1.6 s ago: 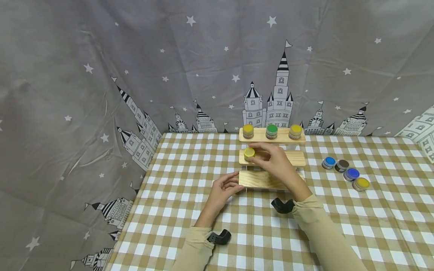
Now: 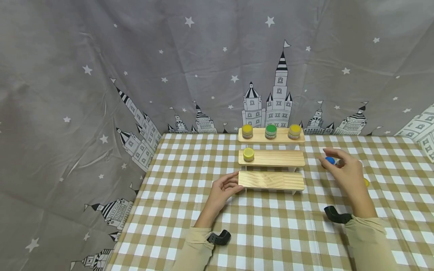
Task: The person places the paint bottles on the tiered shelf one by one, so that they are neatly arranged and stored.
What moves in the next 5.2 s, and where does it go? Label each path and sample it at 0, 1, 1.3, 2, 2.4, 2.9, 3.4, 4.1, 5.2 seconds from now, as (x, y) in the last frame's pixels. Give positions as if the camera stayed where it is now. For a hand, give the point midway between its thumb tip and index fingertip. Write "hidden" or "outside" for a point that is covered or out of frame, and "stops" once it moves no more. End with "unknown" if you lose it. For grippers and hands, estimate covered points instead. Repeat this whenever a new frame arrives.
light blue paint jar: (330, 161) (321, 167) (322, 167) (319, 165) (320, 162) (323, 155) (309, 155) (280, 155) (271, 155)
right hand: (313, 153) (312, 161) (311, 162) (309, 161) (311, 157) (315, 153) (301, 152) (271, 152) (262, 153)

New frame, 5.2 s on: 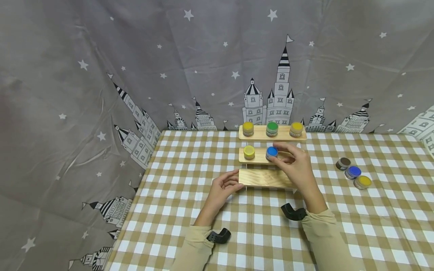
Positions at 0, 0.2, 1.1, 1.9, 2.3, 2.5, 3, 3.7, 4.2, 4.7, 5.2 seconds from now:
right hand: (263, 151) (262, 150) (264, 150) (298, 157) (321, 163) (341, 168) (351, 176) stops

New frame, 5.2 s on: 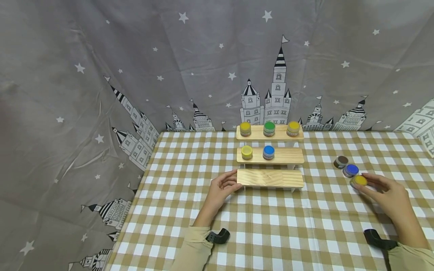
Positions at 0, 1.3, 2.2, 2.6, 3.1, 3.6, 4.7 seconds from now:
golden yellow paint jar: (359, 181) (355, 177) (323, 159) (306, 152) (294, 152) stops
right hand: (349, 178) (345, 174) (315, 157) (297, 149) (284, 148) stops

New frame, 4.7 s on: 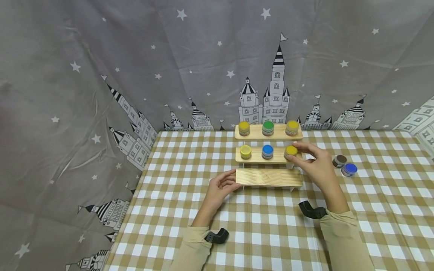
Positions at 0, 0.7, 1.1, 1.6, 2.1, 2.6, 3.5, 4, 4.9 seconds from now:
brown paint jar: (340, 161) (340, 161) (340, 161) (340, 161) (332, 164) (331, 166) (329, 163) (323, 163) (297, 171)
right hand: (281, 149) (299, 150) (321, 153) (329, 155) (323, 160) (320, 162) (318, 161) (313, 160) (287, 170)

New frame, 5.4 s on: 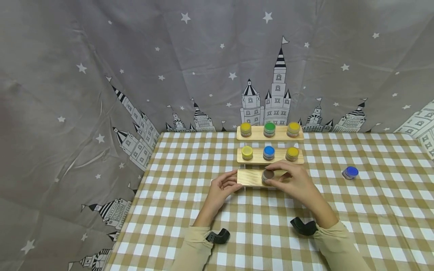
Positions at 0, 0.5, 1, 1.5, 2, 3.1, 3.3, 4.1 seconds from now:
brown paint jar: (268, 176) (249, 175) stops
right hand: (257, 175) (238, 174) (235, 175) (235, 175) (238, 174) (313, 165) (327, 165) (339, 170)

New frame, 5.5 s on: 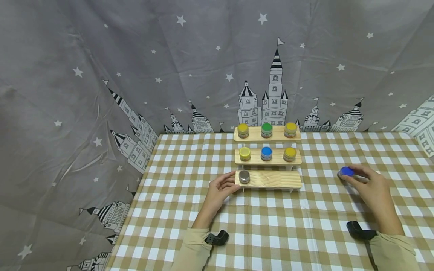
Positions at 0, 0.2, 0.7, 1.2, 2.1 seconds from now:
dark blue paint jar: (346, 173) (343, 172) (334, 169) (316, 172) (269, 176)
right hand: (334, 169) (333, 168) (328, 167) (308, 170) (261, 175)

